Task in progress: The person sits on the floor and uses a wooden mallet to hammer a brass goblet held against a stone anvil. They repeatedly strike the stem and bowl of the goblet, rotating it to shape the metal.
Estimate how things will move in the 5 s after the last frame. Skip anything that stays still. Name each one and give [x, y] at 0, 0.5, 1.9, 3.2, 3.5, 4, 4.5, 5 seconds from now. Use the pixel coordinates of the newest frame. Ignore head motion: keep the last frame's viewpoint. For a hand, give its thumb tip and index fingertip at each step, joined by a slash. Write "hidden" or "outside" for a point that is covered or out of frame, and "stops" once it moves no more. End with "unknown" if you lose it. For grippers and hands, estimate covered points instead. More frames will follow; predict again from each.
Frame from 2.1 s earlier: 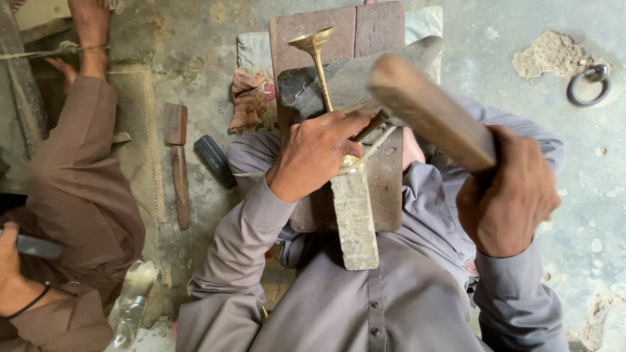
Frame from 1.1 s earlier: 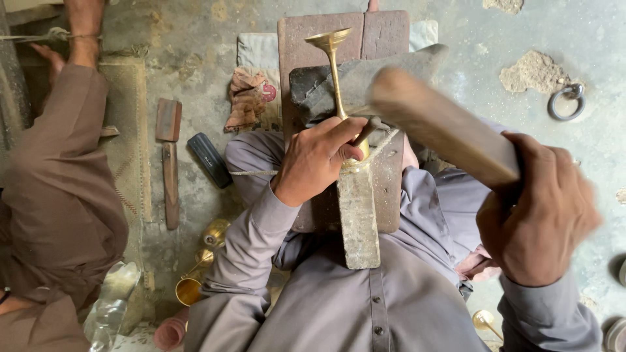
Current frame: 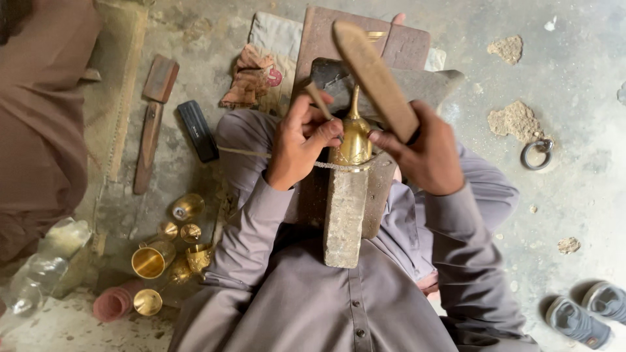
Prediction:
wooden mallet stick: [385, 96] [432, 34] [373, 42] [517, 108] [539, 97] [509, 116] [525, 113] [496, 143]
small engraving chisel: [323, 108] [331, 109] [315, 123] [354, 115] [374, 117] [385, 117] [397, 122] [408, 128]
long-stemmed brass goblet: [354, 108] [356, 110] [345, 105] [352, 92] [359, 98] [367, 96] [369, 100] [374, 100]
left hand: [340, 123]/[329, 102] [347, 126]/[339, 110] [333, 130]/[319, 132] [367, 124]/[356, 102] [383, 129]/[375, 97] [394, 133]/[385, 102] [400, 140]/[400, 106] [404, 146]/[411, 118]
right hand: [372, 142]/[397, 123] [401, 71]/[418, 8] [419, 41]/[413, 34] [509, 149]/[534, 102] [517, 130]/[553, 87] [518, 140]/[530, 101] [518, 149]/[523, 108] [510, 161]/[521, 132]

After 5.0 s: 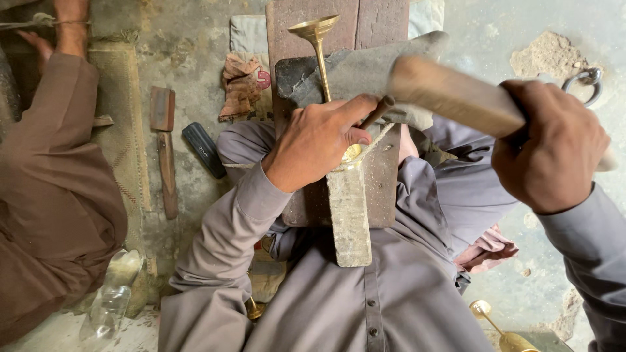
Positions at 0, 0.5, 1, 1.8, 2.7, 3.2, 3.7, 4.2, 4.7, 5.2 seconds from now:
wooden mallet stick: [484, 106] [535, 101] [484, 143] [510, 137] [486, 147] [478, 151] [495, 147] [483, 142] [498, 124] [393, 21]
small engraving chisel: [373, 116] [377, 128] [380, 137] [374, 140] [368, 142] [363, 146] [365, 145] [358, 144] [278, 110] [287, 103]
left hand: [374, 136]/[373, 105] [378, 148]/[385, 109] [376, 153]/[384, 119] [371, 153]/[379, 122] [365, 154]/[375, 126] [356, 156]/[371, 130] [359, 156]/[372, 132] [351, 155]/[357, 134] [294, 108]/[277, 101] [297, 101]/[287, 94]
right hand: [506, 123]/[510, 88] [497, 148]/[508, 118] [499, 158]/[512, 128] [500, 161]/[507, 138] [505, 168]/[507, 149] [516, 169]/[520, 137] [496, 166]/[504, 140] [500, 162]/[511, 133] [497, 151]/[524, 120] [488, 28]/outside

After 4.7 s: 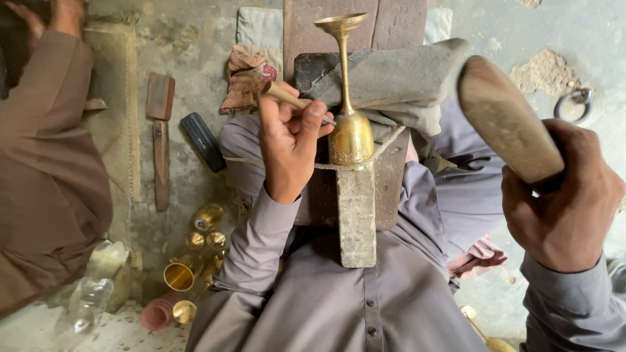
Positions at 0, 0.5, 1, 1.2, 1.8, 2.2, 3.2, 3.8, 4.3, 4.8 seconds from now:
wooden mallet stick: [518, 135] [439, 24] outside outside outside outside [392, 8] [414, 22] outside [461, 31]
small engraving chisel: [299, 104] [307, 97] [307, 107] [308, 99] [317, 97] [321, 96] [329, 92] [337, 96] [335, 93] [341, 100]
long-stemmed brass goblet: [346, 96] [344, 97] [344, 93] [344, 87] [347, 84] [343, 86] [344, 86] [342, 91] stops
left hand: [317, 103]/[298, 94] [320, 97]/[307, 88] [321, 102]/[305, 98] [324, 99]/[312, 93] [331, 99]/[322, 95] [335, 98]/[326, 95] [346, 99]/[336, 99] [350, 103]/[342, 94] [349, 102]/[340, 93] [356, 102]/[342, 99]
right hand: [514, 161]/[546, 133] [534, 40]/[497, 2] outside outside [359, 7]/outside [371, 6]/outside outside outside outside [511, 1]/outside

